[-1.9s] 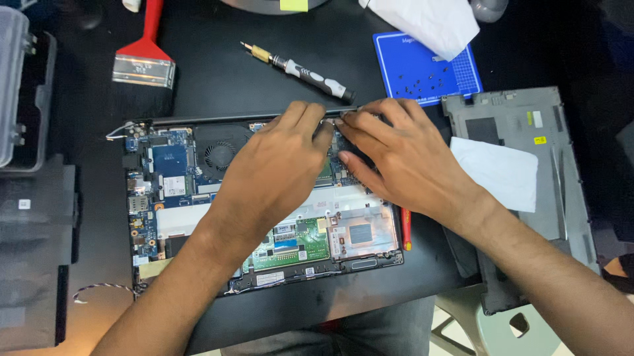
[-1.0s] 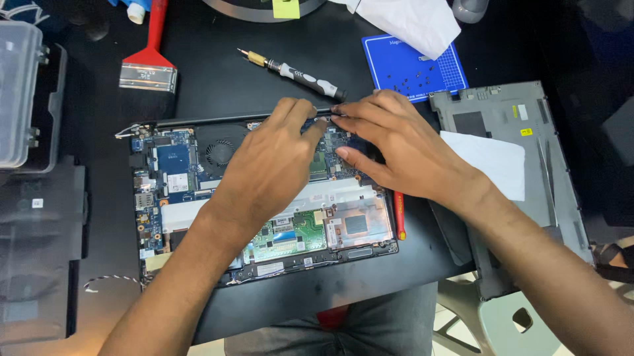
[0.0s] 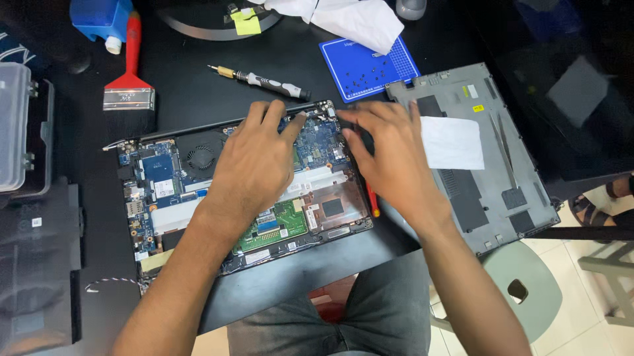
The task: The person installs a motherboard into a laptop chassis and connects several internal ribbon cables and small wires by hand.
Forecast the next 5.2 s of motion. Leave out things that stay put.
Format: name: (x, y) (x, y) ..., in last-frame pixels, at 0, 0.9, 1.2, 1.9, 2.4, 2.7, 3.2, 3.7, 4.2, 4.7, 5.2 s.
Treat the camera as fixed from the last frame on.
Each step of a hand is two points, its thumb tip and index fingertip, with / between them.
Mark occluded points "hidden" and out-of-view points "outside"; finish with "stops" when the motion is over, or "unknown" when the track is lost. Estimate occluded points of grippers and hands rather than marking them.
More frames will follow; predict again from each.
left hand: (284, 148)/(298, 118) (295, 136)/(309, 112) (296, 135)/(309, 110) (295, 137)/(309, 111) (293, 137)/(312, 116) (295, 137)/(315, 111) (295, 138)/(313, 108) (290, 138)/(313, 109) (291, 137)/(313, 110) (289, 136)/(310, 110) (279, 127)/(302, 97)
right hand: (345, 134)/(337, 118) (321, 114)/(322, 111) (321, 117)/(321, 111) (326, 115)/(324, 110) (328, 113)/(327, 111) (324, 115)/(328, 110) (325, 115)/(327, 110) (328, 116)/(327, 112) (330, 115)/(326, 111) (329, 118)/(324, 112) (329, 119)/(325, 118)

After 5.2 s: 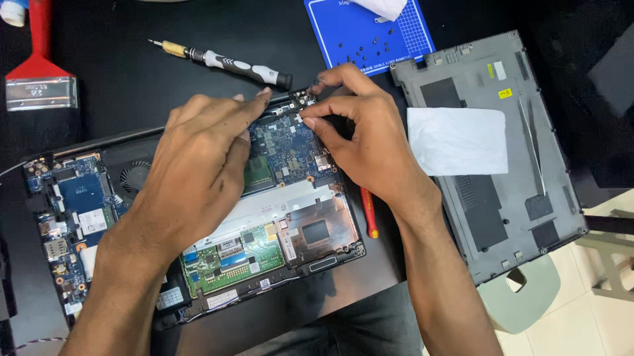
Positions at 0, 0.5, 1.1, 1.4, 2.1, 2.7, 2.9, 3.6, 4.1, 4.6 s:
left hand: (236, 138)/(267, 92) (235, 138)/(266, 93) (235, 148)/(265, 94) (245, 150)/(266, 99) (285, 123)/(299, 120) (292, 114)/(300, 115) (294, 115)/(301, 117) (293, 108)/(304, 119) (296, 108)/(305, 118) (307, 175)/(308, 147)
right hand: (308, 118)/(302, 117) (301, 120)/(296, 115) (300, 117)/(294, 113) (304, 116)/(299, 108) (345, 149)/(342, 133) (313, 139)/(307, 130) (313, 138)/(308, 128) (316, 135)/(304, 123) (315, 134)/(306, 124) (378, 158)/(367, 145)

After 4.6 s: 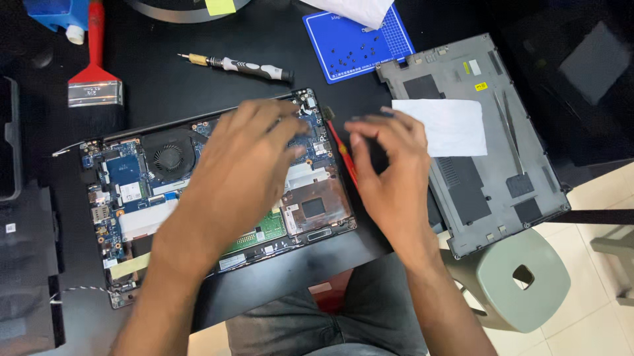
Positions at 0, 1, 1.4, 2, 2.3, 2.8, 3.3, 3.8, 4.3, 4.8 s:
twisted black-and-white wire with plug: (79, 289) (79, 289) (79, 289) (79, 289) (79, 289) (87, 268) hidden hidden hidden hidden
left hand: (300, 150)/(302, 130) (58, 223)/(27, 196) (42, 182)/(41, 143) (7, 231)/(22, 197) (73, 310)/(12, 276) (50, 274)/(51, 269) (69, 264)/(64, 259) (78, 261)/(72, 251) (87, 281)/(83, 249) (58, 280)/(66, 268)
right hand: (358, 136)/(349, 126) (213, 216)/(199, 191) (173, 203)/(160, 177) (145, 218)/(128, 196) (127, 244)/(106, 225) (134, 249)/(113, 230) (119, 257)/(99, 238) (121, 263)/(99, 243) (122, 263)/(101, 245) (95, 270)/(74, 254)

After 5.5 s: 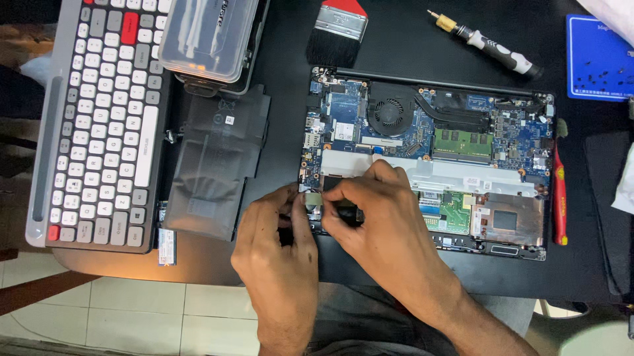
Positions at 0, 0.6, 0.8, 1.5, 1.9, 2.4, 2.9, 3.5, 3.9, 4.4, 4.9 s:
right hand: (325, 210)/(327, 203) (326, 198)/(330, 195) (328, 199)/(330, 189) (339, 201)/(327, 187) (326, 195)/(329, 190) (322, 200)/(331, 195) (330, 200)/(334, 193) (323, 208)/(316, 193) (330, 207)/(320, 193) (324, 191)/(343, 185) (327, 189)/(343, 174)

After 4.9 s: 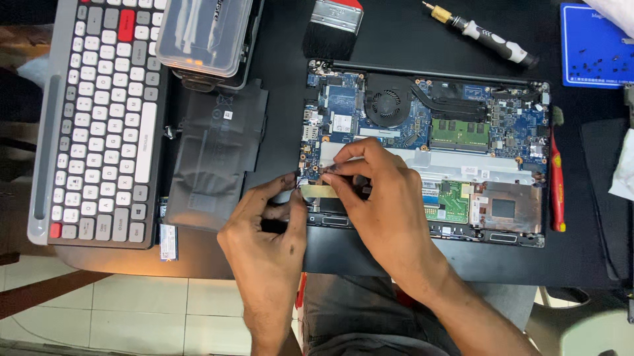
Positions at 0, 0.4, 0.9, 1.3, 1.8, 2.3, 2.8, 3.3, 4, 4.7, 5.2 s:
twisted black-and-white wire with plug: (298, 183) (299, 183) (302, 180) (304, 180) (303, 178) (304, 174) (303, 170) (289, 191) stops
left hand: (292, 195)/(294, 181) (293, 190)/(294, 183) (296, 187)/(297, 179) (300, 188)/(302, 179) (298, 191)/(300, 177) (297, 181)/(298, 174) (287, 174)/(294, 169) (286, 171)/(294, 166) (287, 162)/(290, 164) (280, 162)/(291, 154) (276, 164)/(293, 154)
right hand: (325, 180)/(340, 165) (323, 176)/(337, 161) (332, 178)/(324, 169) (329, 187)/(333, 151) (315, 168)/(322, 147) (314, 170)/(322, 145) (310, 172)/(319, 144) (327, 173)/(326, 155) (319, 177)/(317, 162) stops

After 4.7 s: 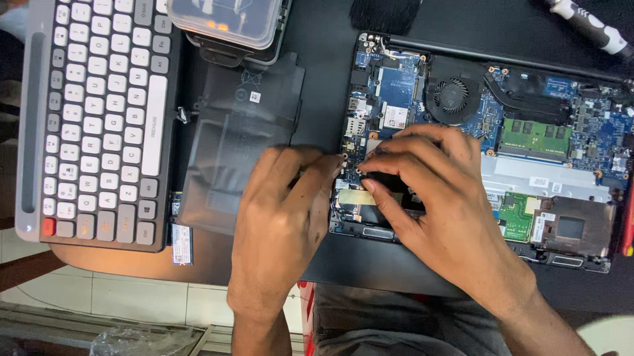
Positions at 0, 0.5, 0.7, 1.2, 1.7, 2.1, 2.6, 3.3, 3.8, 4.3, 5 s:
twisted black-and-white wire with plug: (332, 206) (334, 203) (335, 203) hidden hidden hidden hidden hidden hidden (347, 172) (348, 171)
left hand: (323, 166)/(339, 158) (317, 167)/(340, 157) (318, 176)/(342, 157) (326, 173)/(341, 157) (333, 169)/(342, 165) (319, 177)/(340, 159) (328, 186)/(346, 158) (326, 189)/(344, 162) (336, 169)/(339, 161) stops
right hand: (367, 186)/(363, 168) (365, 184)/(364, 164) (367, 184)/(368, 154) (364, 184)/(364, 150) (366, 185)/(366, 155) stops

